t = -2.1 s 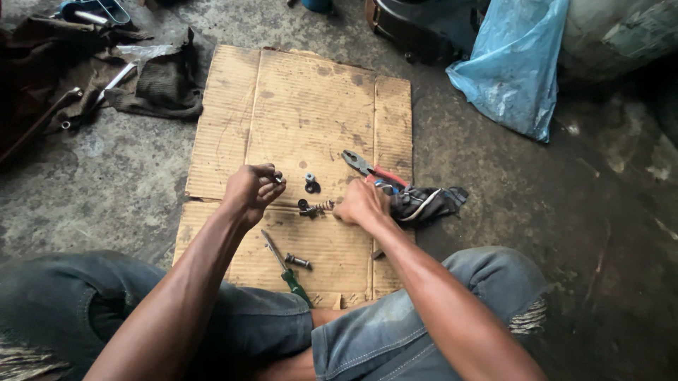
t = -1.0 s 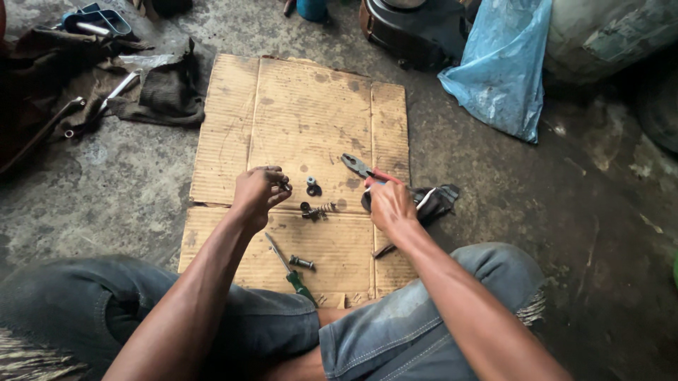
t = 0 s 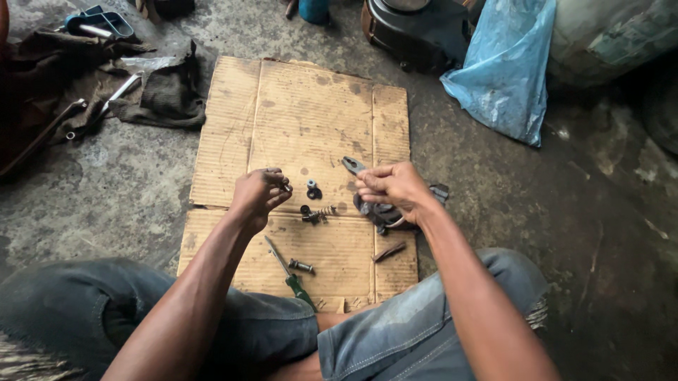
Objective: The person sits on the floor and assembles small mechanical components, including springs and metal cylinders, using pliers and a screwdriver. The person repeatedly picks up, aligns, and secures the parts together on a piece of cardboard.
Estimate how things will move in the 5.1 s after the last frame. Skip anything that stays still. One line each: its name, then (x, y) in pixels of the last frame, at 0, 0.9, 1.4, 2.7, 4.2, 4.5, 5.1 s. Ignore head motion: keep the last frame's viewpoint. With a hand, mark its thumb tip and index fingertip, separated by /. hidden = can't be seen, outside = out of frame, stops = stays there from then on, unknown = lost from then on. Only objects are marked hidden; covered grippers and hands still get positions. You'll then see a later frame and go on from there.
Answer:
dark striped rag: (399, 212) (401, 190) stops
small metal piston: (284, 187) (307, 178) (313, 173) (311, 170) (309, 172) (310, 174) (298, 173)
left hand: (278, 177)/(280, 172) (298, 171)/(304, 171) (304, 168)/(312, 169) (297, 165)/(302, 165) (298, 164)/(306, 171) (300, 168)/(302, 170) (307, 170)/(303, 168)
right hand: (364, 179)/(360, 179) (338, 173)/(339, 171) (317, 180)/(318, 173) (325, 176)/(325, 163) (316, 175)/(319, 171) (312, 178)/(313, 165) (314, 179)/(315, 182)

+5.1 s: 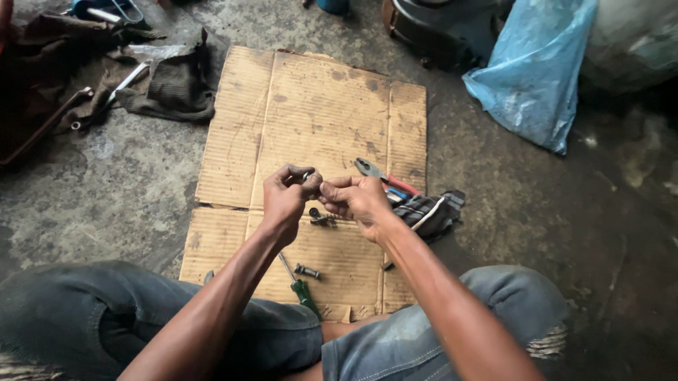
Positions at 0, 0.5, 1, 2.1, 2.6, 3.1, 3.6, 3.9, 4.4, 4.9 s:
dark striped rag: (426, 214) (426, 214) (426, 214) (426, 214) (426, 214) (411, 227) (418, 224) (420, 224) (414, 224) (413, 222)
small metal piston: (308, 177) (310, 181) (295, 170) (283, 172) (280, 172) (280, 174) (280, 176) (281, 178) (282, 179) (286, 180)
small silver washer: hidden hidden (319, 186) hidden (373, 202) (332, 177) stops
left hand: (318, 175)/(314, 172) (311, 172)/(309, 174) (289, 155)/(293, 154) (296, 170)/(300, 174) (296, 172)/(294, 177) (298, 175)/(294, 179) (297, 177)/(294, 181) (298, 179)/(294, 183) (299, 181)/(297, 184) (301, 181)/(301, 184)
right hand: (325, 185)/(325, 187) (320, 191)/(319, 175) (344, 168)/(343, 171) (369, 193)/(382, 194) (377, 203)/(375, 193) (385, 197)/(383, 197) (379, 220)/(376, 208) (378, 224)/(381, 205) (383, 222)/(390, 205) (378, 222)/(373, 200)

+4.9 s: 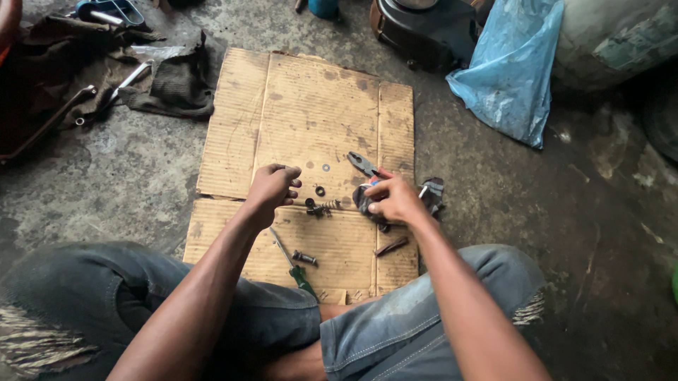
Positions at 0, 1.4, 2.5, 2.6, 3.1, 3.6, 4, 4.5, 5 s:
dark striped rag: (405, 202) (411, 203) (417, 182) stops
small metal piston: (284, 169) (298, 171) (328, 167) (328, 167) (328, 164) (325, 164) (328, 166) hidden hidden
left hand: (298, 169)/(298, 174) (307, 176)/(311, 172) (331, 171)/(336, 180) (332, 172)/(336, 182) (317, 149)/(334, 178) (323, 155)/(335, 177) (325, 158)/(329, 177) (297, 140)/(298, 171) (285, 140)/(289, 167)
right hand: (371, 209)/(367, 189) (378, 199)/(368, 186) (337, 164)/(334, 159) (336, 163)/(334, 159) (336, 160)/(335, 155) (330, 171)/(332, 160) (332, 166)/(328, 162) (347, 188)/(347, 176) (280, 246)/(295, 237)

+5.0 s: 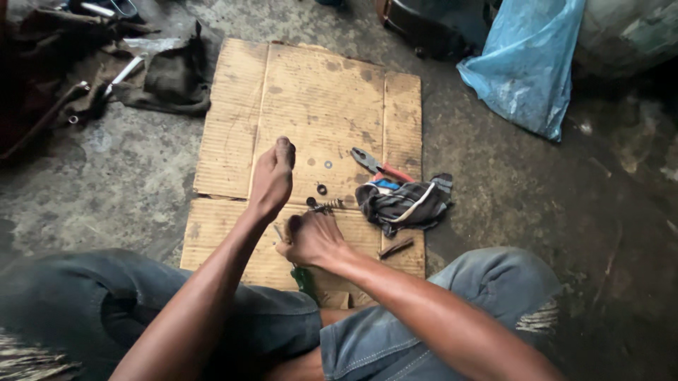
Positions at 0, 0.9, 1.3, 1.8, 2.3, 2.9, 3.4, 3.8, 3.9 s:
green-handled screwdriver: (296, 268) (332, 197) (338, 215) (355, 208) (354, 217) (371, 216) (385, 196) (389, 181) (387, 183)
small metal piston: hidden (307, 154) (308, 152) (317, 158) (325, 163) (320, 173) (319, 177) hidden hidden
left hand: (283, 138)/(287, 166) (303, 149)/(303, 157) (313, 154)/(304, 158) (318, 153)/(308, 161) (320, 147)/(308, 161) (315, 160)/(309, 194) (321, 171)/(315, 195) (285, 143)/(292, 159) (278, 141)/(285, 159)
right hand: (280, 248)/(295, 238) (317, 170)/(322, 172) (320, 171)/(324, 172) (329, 165)/(330, 173) (331, 159)/(331, 170) (336, 176)/(340, 183) (351, 180)/(347, 184) (352, 177)/(359, 168) (346, 180)/(352, 171)

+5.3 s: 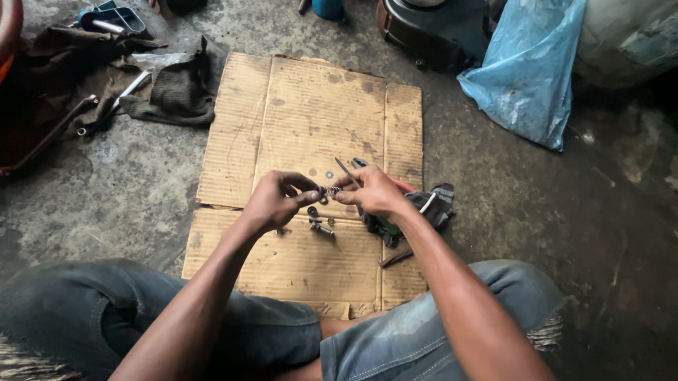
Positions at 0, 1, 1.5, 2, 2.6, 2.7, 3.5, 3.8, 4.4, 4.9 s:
green-handled screwdriver: (367, 199) (349, 217) (348, 212) (345, 209) (350, 191) (349, 190) (378, 183) (403, 209) (385, 209) (368, 208)
dark striped rag: (417, 213) (417, 213) (417, 213) (417, 213) (417, 213) (417, 213) (417, 213) (407, 220) (407, 223) (409, 216)
metal coil spring: (329, 192) (295, 171) (288, 185) (288, 179) (308, 178) (308, 179) (305, 181) (311, 185) (332, 200) (330, 198)
left hand: (317, 197)/(317, 192) (283, 155)/(292, 163) (293, 163)/(304, 169) (293, 166)/(295, 168) (304, 178)/(313, 175) (304, 179)/(313, 175) (304, 175)/(312, 180) (308, 178)/(318, 181) (331, 190)/(334, 191) (333, 192)/(331, 179)
right hand: (338, 198)/(333, 188) (305, 221)/(320, 214) (318, 216)/(322, 210) (317, 212)/(322, 202) (322, 165)/(340, 155) (322, 165)/(339, 154) (343, 184)/(344, 176) (372, 220)/(376, 203) (350, 197)/(353, 190) (331, 195)/(333, 196)

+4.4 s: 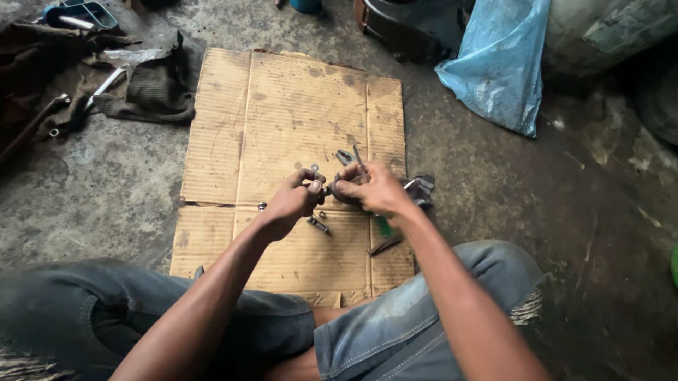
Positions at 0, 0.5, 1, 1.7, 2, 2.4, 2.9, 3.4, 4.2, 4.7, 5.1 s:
green-handled screwdriver: (373, 198) (357, 197) (353, 209) (358, 197) (361, 190) (376, 186) (351, 195) (348, 198) (361, 197) (376, 189) (348, 195)
dark striped rag: (394, 197) (396, 195) (396, 193) (400, 192) (403, 190) (400, 190) (394, 191) (393, 192) (387, 193) (375, 188) (393, 193)
metal coil spring: (321, 189) (318, 189) (321, 191) (329, 200) (326, 209) (301, 183) (318, 182) (319, 185) (322, 179) (320, 177) hidden
left hand: (319, 181)/(322, 183) (321, 183)/(320, 171) (317, 180)/(320, 166) (325, 190)/(333, 175) (335, 197)/(349, 181) (293, 154)/(308, 169) (309, 174)/(336, 168) (303, 159)/(340, 175) (322, 176)/(317, 165) (306, 182)/(307, 172) (312, 171)/(305, 182)
right hand: (339, 187)/(341, 181) (319, 185)/(322, 187) (332, 171)/(331, 184) (330, 171)/(336, 175) (333, 166)/(337, 168) (355, 152)/(357, 158) (309, 188)/(325, 173) (313, 190)/(318, 177) (335, 175)/(328, 180) (352, 156)/(344, 164) (321, 186)/(320, 175)

